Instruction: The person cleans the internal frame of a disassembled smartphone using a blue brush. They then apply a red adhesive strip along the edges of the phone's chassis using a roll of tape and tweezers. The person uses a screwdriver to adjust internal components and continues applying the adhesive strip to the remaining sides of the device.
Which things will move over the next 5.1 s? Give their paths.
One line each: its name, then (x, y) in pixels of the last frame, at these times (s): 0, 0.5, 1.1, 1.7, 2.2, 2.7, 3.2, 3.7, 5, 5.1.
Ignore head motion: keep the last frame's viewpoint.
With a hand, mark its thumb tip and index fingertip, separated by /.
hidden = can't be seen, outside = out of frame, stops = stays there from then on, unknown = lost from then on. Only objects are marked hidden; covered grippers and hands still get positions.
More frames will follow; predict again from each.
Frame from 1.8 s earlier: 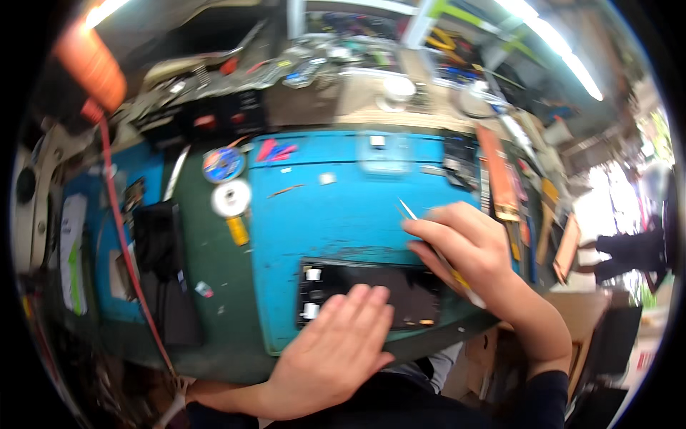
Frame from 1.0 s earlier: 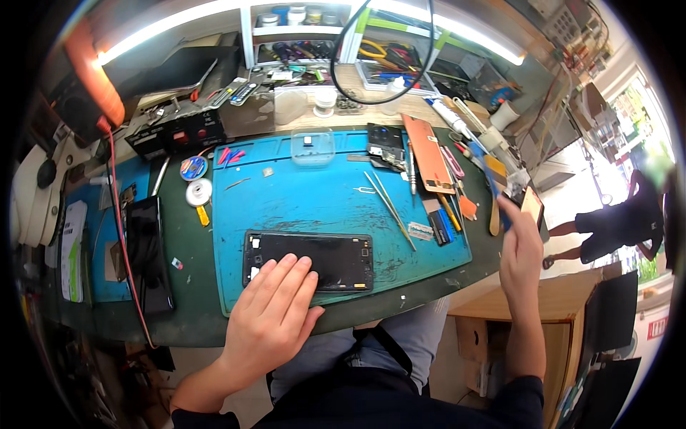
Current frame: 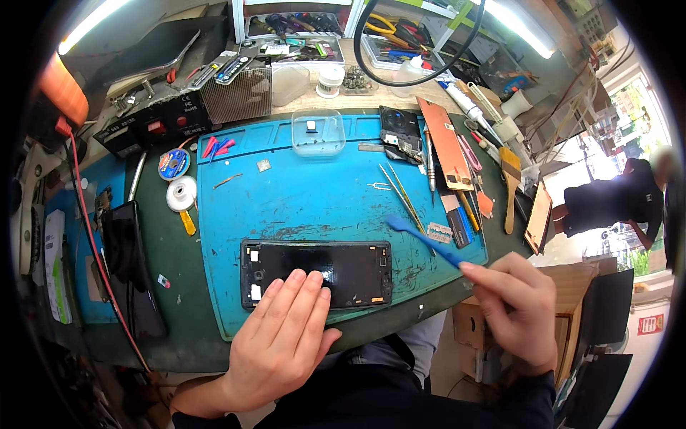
blue toothbrush: (439, 249) (447, 257) (409, 258) (333, 253) (310, 249) (304, 251) (307, 250) (290, 297) (299, 329) (302, 321)
left hand: (329, 329)/(320, 294) (320, 320)/(316, 288) (324, 327)/(320, 292) (329, 330)/(323, 295) (336, 328)/(327, 292) (337, 327)/(329, 290) (336, 326)/(329, 289) (269, 349)/(274, 333) (207, 304)/(221, 247) (208, 302)/(221, 246)
right hand: (475, 291)/(465, 262) (475, 295)/(464, 271) (447, 292)/(425, 271) (401, 285)/(367, 264) (381, 278)/(343, 258) (384, 277)/(347, 257) (393, 277)/(357, 259) (371, 308)/(328, 300) (388, 325)/(345, 325) (391, 321)/(350, 317)

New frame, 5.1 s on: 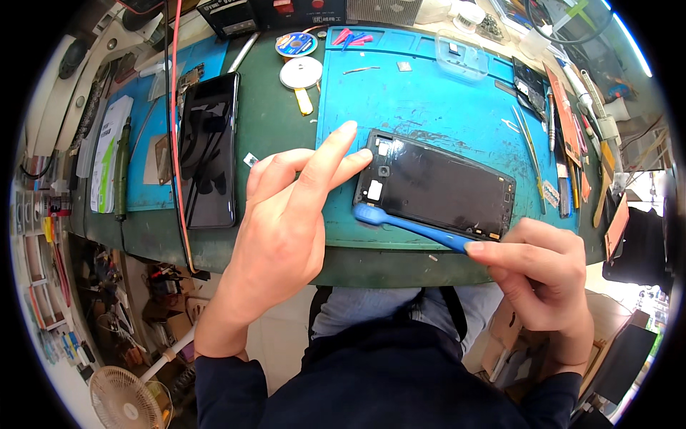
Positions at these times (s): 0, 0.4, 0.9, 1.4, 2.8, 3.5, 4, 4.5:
blue toothbrush: (431, 233) (422, 224) (497, 252) (506, 258) (542, 263) (551, 268) (547, 273) (509, 261)
left hand: (299, 198)/(345, 130) (300, 198)/(345, 129) (299, 195)/(340, 130) (296, 195)/(341, 129) (320, 202)/(369, 169) (473, 228)/(518, 203) (471, 205)/(499, 184) (447, 349)/(490, 338)
right hand: (498, 267)/(471, 246) (490, 259)/(459, 239) (541, 287)/(521, 265) (546, 286)/(533, 272) (557, 291)/(561, 280) (554, 296)/(564, 287) (550, 300)/(560, 291) (533, 288)/(540, 265)

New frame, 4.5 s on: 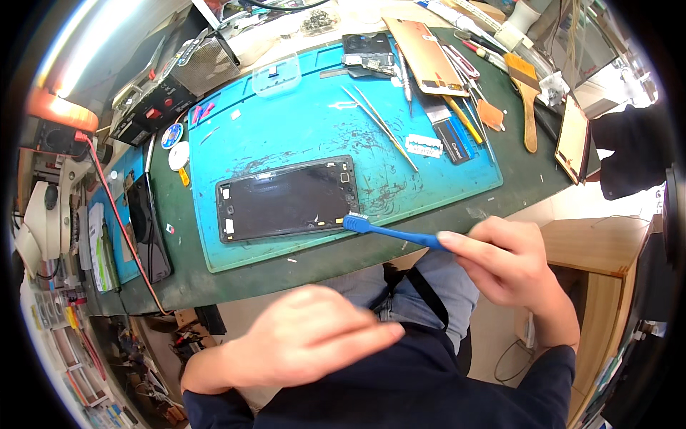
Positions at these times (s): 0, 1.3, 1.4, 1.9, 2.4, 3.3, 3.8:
blue toothbrush: (409, 236) (400, 196) (421, 157) (415, 200) (426, 173) (407, 183) (403, 192)
left hand: (355, 342)/(392, 325) (299, 261)/(288, 259) stops
right hand: (465, 253)/(444, 228) (456, 229)/(432, 197) (463, 209)/(440, 172) (472, 234)/(446, 205) (479, 217)/(449, 186) (474, 222)/(442, 187) (475, 222)/(435, 195)

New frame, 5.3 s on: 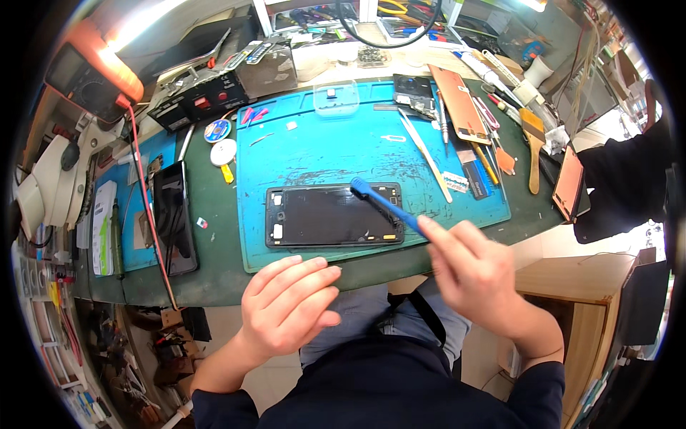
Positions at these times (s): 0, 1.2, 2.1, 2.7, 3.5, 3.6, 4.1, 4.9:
blue toothbrush: (397, 210) (320, 283) (341, 169) (448, 182) (539, 166) (536, 164) (525, 167) (525, 167)
disassembled black smartphone frame: (334, 214) (334, 214) (334, 214) (337, 215) (333, 214) (332, 217) (321, 222) (328, 205)
left hand: (347, 311)/(326, 293) (294, 351)/(288, 335) (283, 264)/(280, 241) (291, 246)/(282, 180) (325, 224)/(324, 183) (326, 221)/(322, 186) (304, 212)/(306, 202) (292, 246)/(313, 270)
right hand: (437, 251)/(423, 219) (380, 311)/(356, 283) (378, 199)/(358, 173) (482, 226)/(468, 190) (543, 201)/(545, 179) (540, 196)/(542, 175) (513, 215)/(523, 189) (353, 259)/(371, 188)

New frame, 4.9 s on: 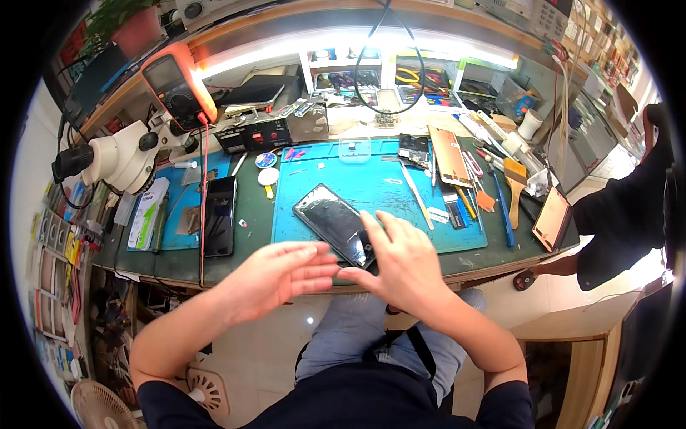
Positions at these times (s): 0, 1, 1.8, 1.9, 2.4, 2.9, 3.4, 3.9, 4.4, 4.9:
thin roll of red adhesive tape: hidden hidden (411, 261) (410, 260) (382, 330) (377, 331) (358, 313) (350, 306) (345, 295) (352, 299)
left hand: (307, 245)/(319, 269) (300, 321)/(321, 312) (293, 334)/(283, 317) (285, 341)/(276, 326) (358, 333)/(361, 322) (363, 340)/(362, 316) (339, 317)/(340, 301) (335, 313)/(332, 282) (323, 303)/(317, 283) (333, 309)/(330, 293)
right hand: (351, 269)/(369, 215) (302, 385)/(281, 361) (421, 258)/(424, 254) (423, 260)/(426, 258) (398, 348)/(390, 342) (396, 331)/(396, 320) (373, 325)/(373, 310) (374, 305)/(373, 294) (371, 294)/(371, 287) (368, 304)/(367, 288)

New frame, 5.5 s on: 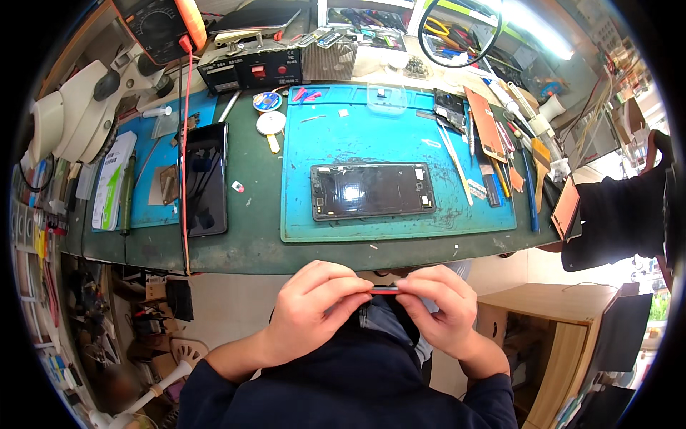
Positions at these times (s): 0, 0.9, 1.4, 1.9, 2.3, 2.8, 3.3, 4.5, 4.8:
thin roll of red adhesive tape: (386, 290) (384, 287) (384, 287) (383, 293) (403, 331) (396, 294) (391, 305) (384, 298) (376, 276)
left hand: (362, 296)/(365, 283) (353, 288)/(356, 275) (359, 296)/(362, 278) (369, 299)/(374, 287) (365, 319)/(383, 316) (368, 300)/(371, 288) (362, 296)/(368, 291) (338, 300)/(341, 292) (320, 273)/(322, 264)
right hand: (397, 293)/(400, 281) (396, 292)/(402, 275) (394, 293)/(402, 281) (387, 304)/(392, 293) (397, 306)/(387, 295) (403, 292)/(396, 283) (391, 285)/(388, 277) (372, 301)/(371, 294) (365, 277)/(365, 268)

